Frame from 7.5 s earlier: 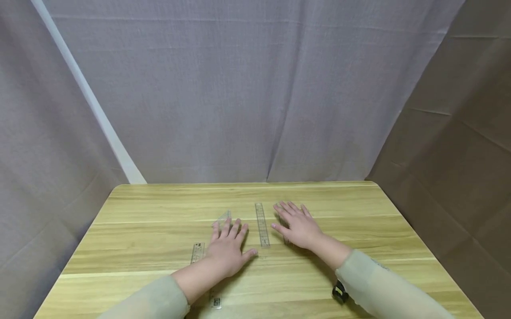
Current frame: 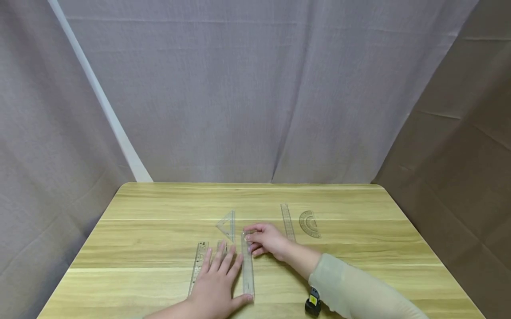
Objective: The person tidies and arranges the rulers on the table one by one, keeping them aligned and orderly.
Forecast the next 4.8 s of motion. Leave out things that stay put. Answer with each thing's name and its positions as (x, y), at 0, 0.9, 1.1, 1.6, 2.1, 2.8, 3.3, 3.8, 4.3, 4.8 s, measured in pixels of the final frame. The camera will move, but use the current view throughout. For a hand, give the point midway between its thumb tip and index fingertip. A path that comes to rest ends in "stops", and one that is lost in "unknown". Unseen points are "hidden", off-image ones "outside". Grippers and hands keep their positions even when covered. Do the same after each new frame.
clear plastic straight ruler: (248, 265) (243, 274) stops
left hand: (257, 273) (254, 283) (253, 284) unknown
right hand: (253, 233) (249, 241) (248, 241) (248, 242) (252, 242) stops

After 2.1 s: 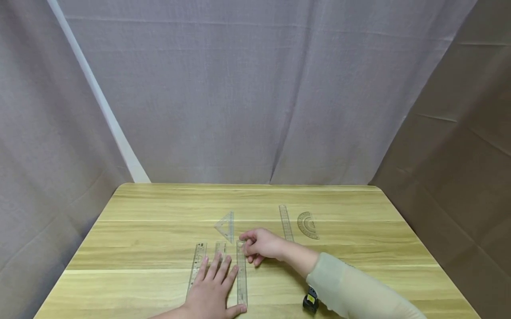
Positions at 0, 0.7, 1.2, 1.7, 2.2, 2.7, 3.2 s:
right hand: (250, 243) (251, 246) (251, 247) (251, 247) (251, 247) (252, 244) (264, 233)

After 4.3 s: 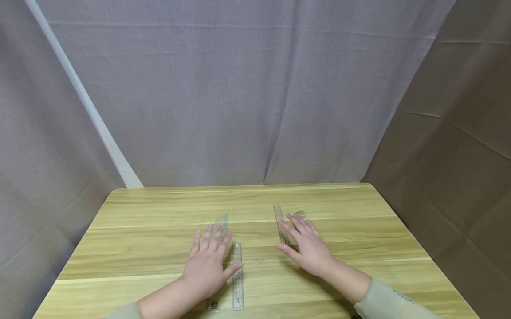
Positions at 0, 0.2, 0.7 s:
right hand: (287, 231) (289, 228) (293, 219)

